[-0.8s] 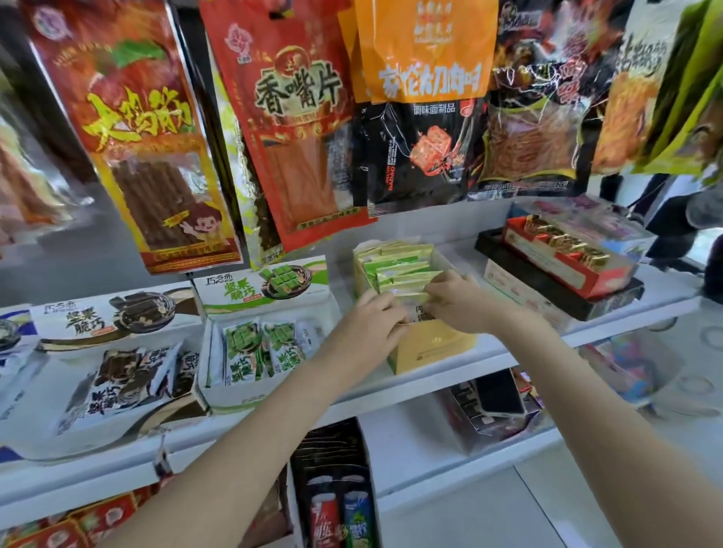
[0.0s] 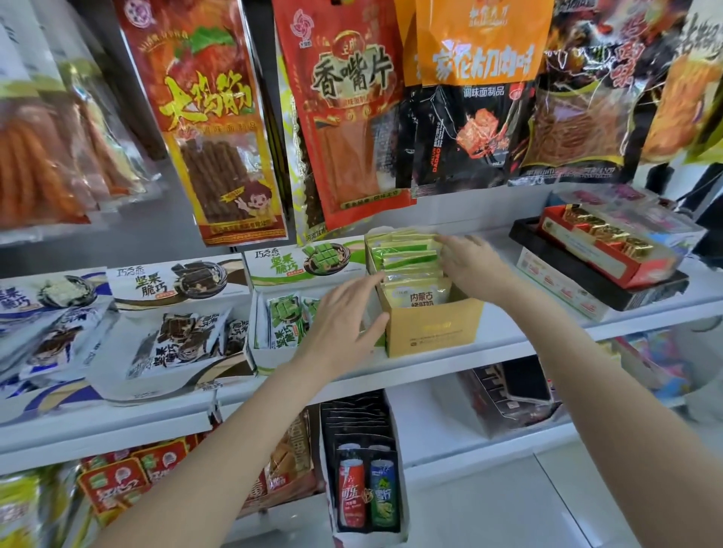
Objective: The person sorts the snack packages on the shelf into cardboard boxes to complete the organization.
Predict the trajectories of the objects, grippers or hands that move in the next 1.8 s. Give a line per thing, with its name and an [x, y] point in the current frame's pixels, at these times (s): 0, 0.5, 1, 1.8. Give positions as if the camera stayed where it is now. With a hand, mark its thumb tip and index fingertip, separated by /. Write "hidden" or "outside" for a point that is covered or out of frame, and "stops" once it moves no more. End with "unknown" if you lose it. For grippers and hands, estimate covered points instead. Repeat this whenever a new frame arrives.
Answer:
display box of black soda-print candy packets: [363, 469] [363, 469] [363, 469] [359, 447]
left hand: [389, 309]/[387, 268] [389, 312]/[382, 270] [217, 396]/[230, 359] [250, 543]/[245, 480]
right hand: [439, 257]/[433, 234] [406, 245]/[401, 230] [338, 355]/[329, 332] [338, 493]/[320, 455]

